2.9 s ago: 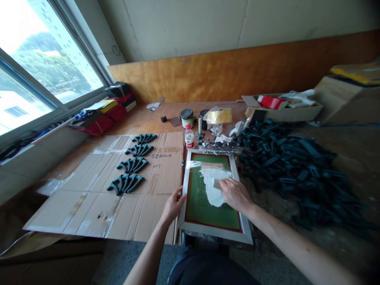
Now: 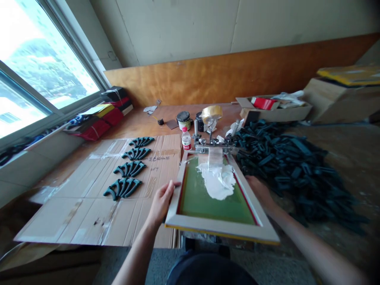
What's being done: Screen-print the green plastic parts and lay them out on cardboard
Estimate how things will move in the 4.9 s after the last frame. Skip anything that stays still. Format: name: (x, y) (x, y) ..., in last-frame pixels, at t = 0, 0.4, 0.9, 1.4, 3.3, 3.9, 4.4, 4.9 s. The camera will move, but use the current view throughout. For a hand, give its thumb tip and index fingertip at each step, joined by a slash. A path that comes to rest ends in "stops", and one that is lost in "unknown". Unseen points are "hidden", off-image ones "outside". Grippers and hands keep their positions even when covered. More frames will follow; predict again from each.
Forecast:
screen-printing frame with green mesh: (214, 190) (210, 193) (210, 194) (217, 174) (214, 189) (209, 191) (211, 192) (222, 159)
ink-covered squeegee: (216, 157) (214, 181) (218, 202) (216, 152) (216, 152) (216, 195) (222, 195) (218, 141)
left hand: (173, 182)/(179, 181) (182, 197)/(180, 189) (182, 196)/(180, 189) (168, 165)/(177, 166) (174, 181)/(179, 179) (182, 197)/(180, 189) (182, 196)/(180, 190) (166, 151)/(175, 152)

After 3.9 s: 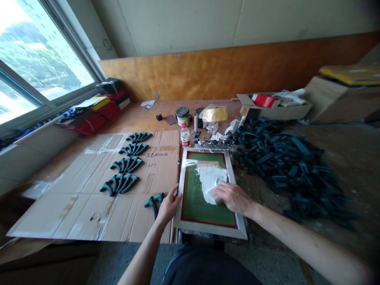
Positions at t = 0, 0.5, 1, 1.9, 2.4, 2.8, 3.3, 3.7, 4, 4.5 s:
screen-printing frame with green mesh: (208, 189) (211, 190) (226, 158) (226, 132) (226, 132) (223, 166) (209, 191) (209, 192) (210, 192) (229, 147)
ink-covered squeegee: (216, 194) (222, 194) (219, 139) (219, 139) (219, 139) (219, 139) (213, 173) (222, 191) (217, 192) (218, 131)
green plastic handle part: hidden hidden (219, 189) (182, 202) (147, 215) stops
left hand: (180, 194)/(178, 186) (180, 193)/(178, 187) (165, 149)/(175, 149) unknown
right hand: (222, 193)/(219, 197) (221, 195)/(216, 194) (238, 163)/(238, 164) (286, 177)/(278, 175) (217, 191)/(211, 182) (220, 195)/(218, 185) (216, 177)/(215, 176) (222, 191)/(222, 195) (219, 191)/(216, 190) (240, 160)/(241, 163)

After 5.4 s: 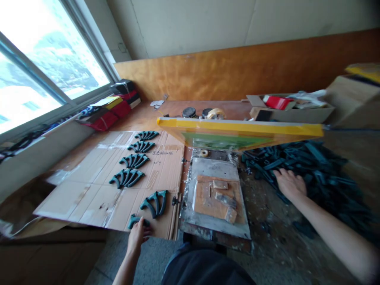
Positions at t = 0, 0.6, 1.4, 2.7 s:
screen-printing frame with green mesh: (229, 134) (229, 134) (212, 192) (218, 181)
green plastic handle part: (136, 221) (138, 218) (141, 213) hidden
left hand: (143, 216)/(147, 222) (157, 185)/(159, 192) (182, 194)/(179, 185) (172, 168)/(180, 171)
right hand: (283, 176)/(276, 175) (238, 182)/(235, 175) (234, 169)/(236, 158) (238, 152)/(239, 146)

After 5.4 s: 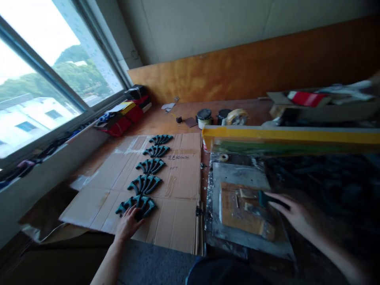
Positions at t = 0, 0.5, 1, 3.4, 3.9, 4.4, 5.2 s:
screen-printing frame with green mesh: (279, 141) (279, 141) (249, 196) (278, 142) (278, 142) (253, 202) (240, 204)
ink-covered squeegee: (254, 162) (254, 162) (254, 162) (254, 162) (254, 162) (254, 162) (269, 211)
roll of clear tape: (237, 117) (237, 117) (241, 113) (242, 119) (242, 119) (244, 112) (249, 117)
green plastic handle part: hidden (248, 203) hidden (186, 202) (208, 226) stops
left hand: (143, 218)/(141, 210) (167, 178)/(166, 172) (206, 179)/(210, 180) (185, 202)/(184, 210) (196, 165)/(196, 168) (204, 185)/(207, 185) (206, 202)/(204, 194)

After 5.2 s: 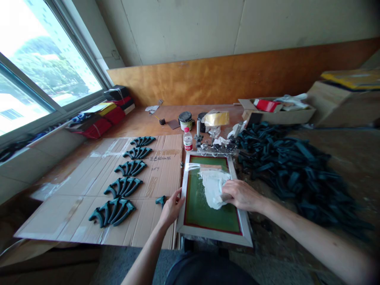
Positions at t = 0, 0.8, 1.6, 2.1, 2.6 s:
screen-printing frame with green mesh: (213, 196) (226, 162) (230, 138) (230, 138) (218, 190)
ink-covered squeegee: (226, 195) (215, 164) stops
green plastic handle part: hidden (221, 193) (150, 207) (156, 211) (156, 211)
left hand: (182, 197)/(182, 190) (168, 150)/(179, 153) (156, 202)/(159, 212) (167, 181)/(168, 189) (175, 181)/(181, 182)
right hand: (227, 197)/(227, 201) (239, 170)/(241, 171) (260, 178)/(257, 180) (230, 193)/(220, 189) (244, 177)/(238, 175)

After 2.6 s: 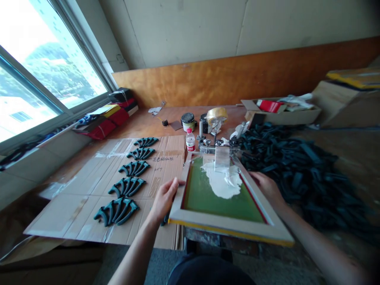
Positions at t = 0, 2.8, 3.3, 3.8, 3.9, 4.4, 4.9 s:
screen-printing frame with green mesh: (221, 190) (228, 138) (228, 138) (220, 193) (215, 197) stops
ink-covered squeegee: (222, 157) (222, 157) (222, 157) (222, 157) (222, 157) (219, 202) (224, 195)
left hand: (179, 180)/(185, 182) (155, 211)/(156, 228) (169, 153)/(176, 154) (178, 183)/(184, 184) (185, 197)/(184, 190) (185, 201)/(185, 194) (186, 201)/(184, 193)

